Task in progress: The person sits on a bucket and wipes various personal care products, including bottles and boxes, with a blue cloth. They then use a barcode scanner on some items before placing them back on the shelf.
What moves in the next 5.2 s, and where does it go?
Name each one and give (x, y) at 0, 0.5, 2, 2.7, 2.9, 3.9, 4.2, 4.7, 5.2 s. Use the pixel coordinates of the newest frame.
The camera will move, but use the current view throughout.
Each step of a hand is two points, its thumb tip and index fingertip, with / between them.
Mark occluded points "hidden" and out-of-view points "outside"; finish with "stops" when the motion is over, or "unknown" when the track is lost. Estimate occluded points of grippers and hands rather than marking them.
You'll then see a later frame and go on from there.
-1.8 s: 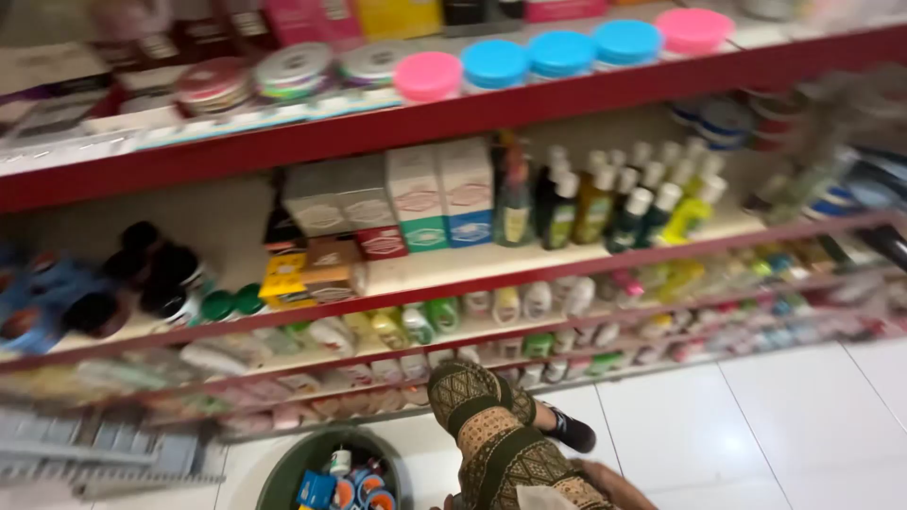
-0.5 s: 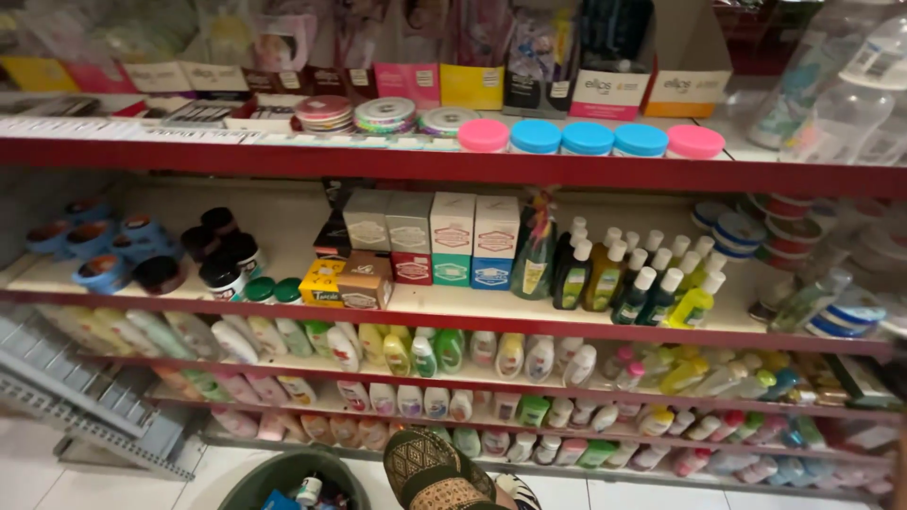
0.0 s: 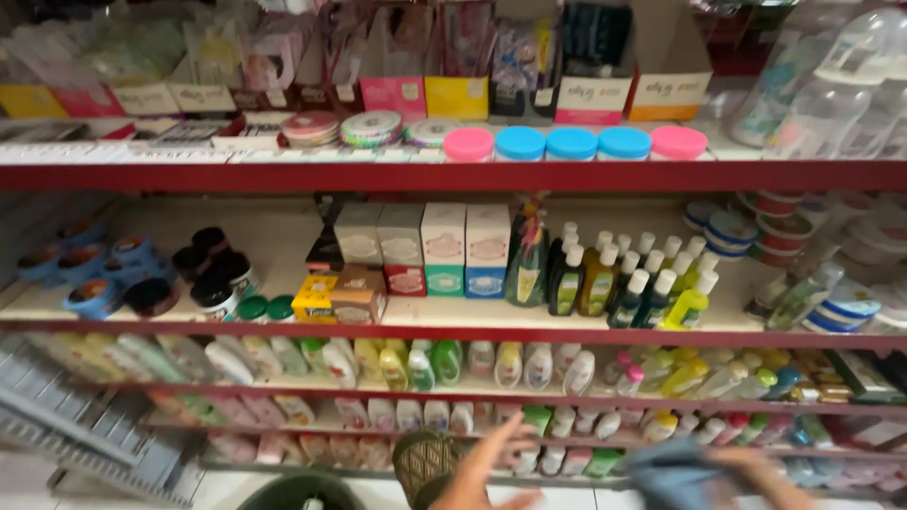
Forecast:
blue cloth: (677, 475) (577, 405) (535, 353) (428, 352) (431, 341) (368, 329) (363, 336) (418, 334) (436, 334)
brown box: (357, 296) (357, 296) (357, 296) (357, 296) (333, 308) (240, 353) (270, 327) (339, 295) (351, 304)
left hand: (526, 481)/(518, 418) (517, 401)/(503, 378) (452, 360)/(432, 341) (357, 325)/(301, 297) (356, 318)/(301, 298) (264, 370)/(187, 366) (296, 346)/(228, 333) (358, 307)/(310, 290) (369, 310)/(325, 300)
right hand: (707, 491)/(691, 468) (614, 435)/(610, 396) (506, 375)/(504, 321) (421, 361)/(410, 335) (431, 353)/(425, 326) (364, 341)/(350, 320) (358, 339)/(354, 331) (420, 338)/(422, 330) (439, 336)/(440, 328)

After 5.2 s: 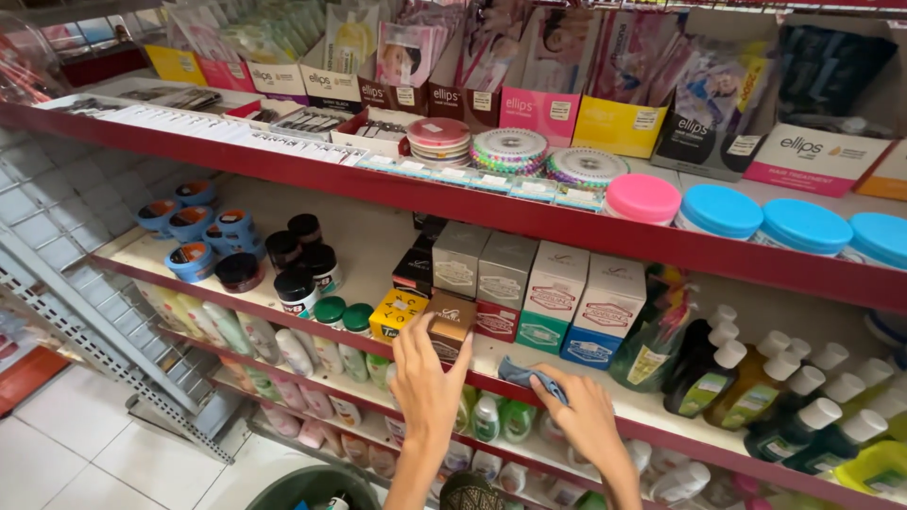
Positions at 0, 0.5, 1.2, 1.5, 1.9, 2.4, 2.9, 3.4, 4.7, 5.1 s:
blue cloth: (530, 377) (544, 378) (517, 383) (589, 405) (607, 410) (508, 370) (528, 356) (534, 352) outside outside
left hand: (470, 337)/(427, 314) (414, 341)/(396, 320) (460, 350)/(454, 320) (459, 350)/(454, 320) (458, 351)/(450, 315) (490, 417)/(472, 375) outside/(454, 488) outside outside outside
right hand: (535, 382)/(534, 370) (544, 380)/(544, 369) (524, 394)/(517, 375) (588, 410)/(584, 402) (606, 415)/(605, 400) (514, 379)/(516, 369) (538, 351)/(531, 353) (541, 345)/(537, 353) outside outside

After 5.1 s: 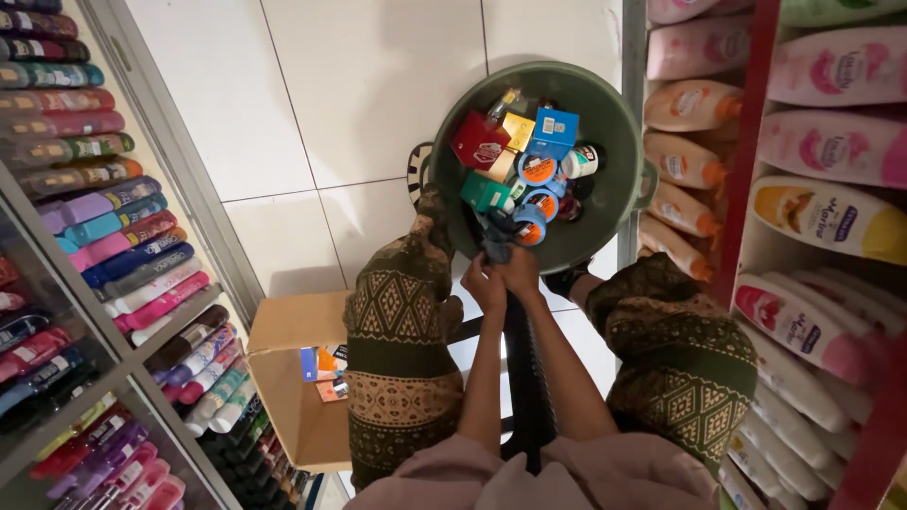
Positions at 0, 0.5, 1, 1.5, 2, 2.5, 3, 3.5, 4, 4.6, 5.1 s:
blue cloth: (497, 237) (510, 248) (676, 337) (727, 392) (572, 446) (700, 435) (582, 406) (589, 428) (570, 425) (686, 380) (595, 393)
dark bottle with white cap and green label: (478, 224) (492, 236) (600, 332) (567, 347) (540, 302) (568, 326) (563, 271) (571, 305) (551, 296) (583, 335) (566, 278)
left hand: (487, 266)/(485, 251) (512, 271)/(503, 250) (602, 364)/(601, 325) (550, 325)/(603, 333) (510, 317)/(568, 298) (542, 310)/(599, 301) (538, 293)/(584, 288) (547, 309)/(596, 294) (564, 314)/(559, 307) (585, 322)/(618, 317) (548, 294)/(581, 280)
right hand: (486, 261)/(500, 247) (514, 269)/(526, 251) (650, 350)/(653, 329) (705, 414)/(735, 376) (556, 468)/(558, 440) (674, 464)/(718, 433) (553, 411)/(594, 372) (572, 429)/(628, 399) (554, 430)/(587, 400) (668, 377)/(742, 333) (573, 400)/(618, 356)

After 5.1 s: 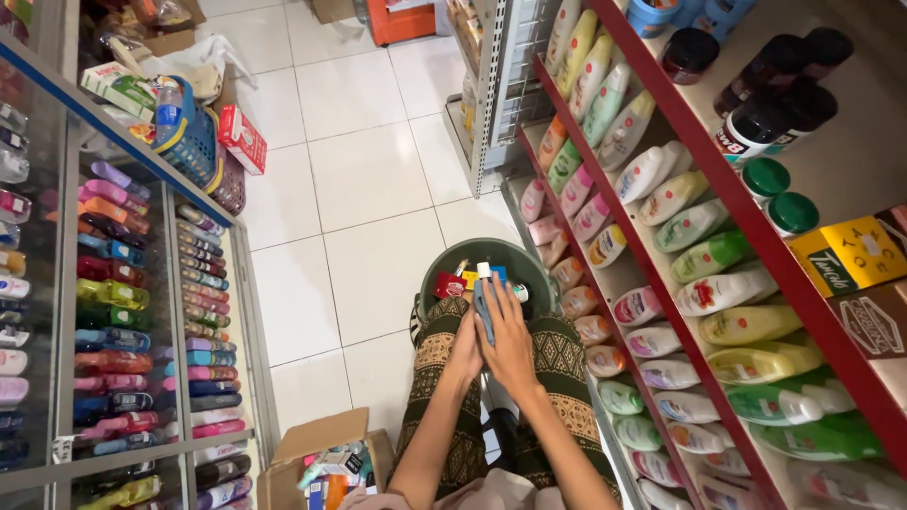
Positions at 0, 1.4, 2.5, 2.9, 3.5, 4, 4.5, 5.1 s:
blue cloth: (485, 307) (543, 326) (512, 331) (464, 345) (478, 338) (516, 328) (550, 332) outside
dark bottle with white cap and green label: (483, 295) (516, 334) (459, 308) (451, 305) (462, 302) (461, 306) (484, 301) outside
left hand: (471, 301)/(490, 291) (526, 351)/(521, 316) (436, 297)/(462, 291) (433, 298)/(455, 292) (445, 296)/(467, 293) (447, 295)/(468, 293) (477, 298)/(487, 286) outside
right hand: (476, 317)/(485, 280) (538, 325)/(547, 315) (503, 337)/(511, 308) (464, 365)/(454, 332) (485, 359)/(469, 326) (512, 339)/(513, 312) (534, 330)/(534, 327) outside

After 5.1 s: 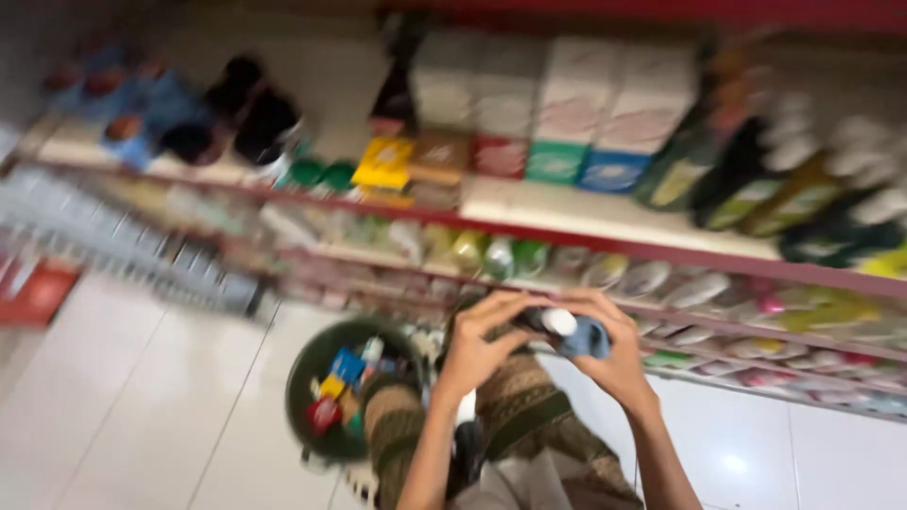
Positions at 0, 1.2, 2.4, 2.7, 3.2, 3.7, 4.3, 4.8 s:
blue cloth: (584, 337) (782, 298) (787, 292) (783, 293) (785, 298) (624, 338) (383, 443) (400, 449)
dark bottle with white cap and green label: (543, 320) (768, 247) (769, 237) (769, 236) (774, 238) hidden hidden hidden
left hand: (527, 338)/(532, 304) (745, 260)/(742, 231) (744, 256)/(733, 233) (744, 260)/(733, 235) (751, 264)/(733, 234) (599, 330)/(604, 312) (394, 470)/(385, 469) (409, 458)/(394, 452)
right hand: (557, 346)/(557, 308) (762, 290)/(796, 258) (759, 270)/(791, 257) (757, 275)/(794, 256) (759, 280)/(800, 260) (595, 328)/(614, 301) (390, 454)/(383, 433) (413, 453)/(392, 434)

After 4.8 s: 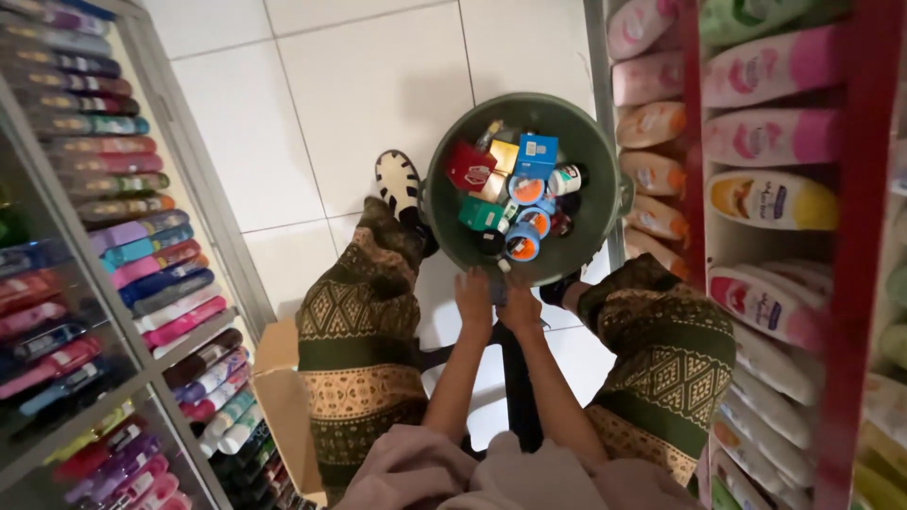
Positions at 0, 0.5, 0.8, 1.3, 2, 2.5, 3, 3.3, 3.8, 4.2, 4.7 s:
blue cloth: (496, 285) (499, 267) (503, 263) (503, 254) (612, 281) (650, 298) (576, 284) (566, 329) (534, 361) (535, 372) (565, 356)
yellow bottle with white cap: hidden hidden hidden hidden (550, 263) (555, 311) (541, 298) (538, 283) (531, 254) (523, 253) (529, 270)
left hand: (485, 288)/(483, 268) (484, 276)/(484, 255) (482, 283)/(483, 268) (491, 288)/(490, 270) (554, 283)/(551, 233) (543, 277)/(579, 280) (540, 259)/(574, 250) (514, 244)/(545, 233) (502, 245)/(552, 236) (491, 240)/(541, 231) (491, 245)/(542, 225)
right hand: (500, 305)/(507, 266) (498, 277)/(510, 253) (506, 275)/(516, 249) (503, 266)/(516, 252) (589, 268)/(591, 254) (671, 302)/(668, 274) (572, 315)/(601, 264) (542, 354)/(553, 314) (533, 397)/(536, 353) (519, 388)/(532, 349) (549, 358)/(568, 312)

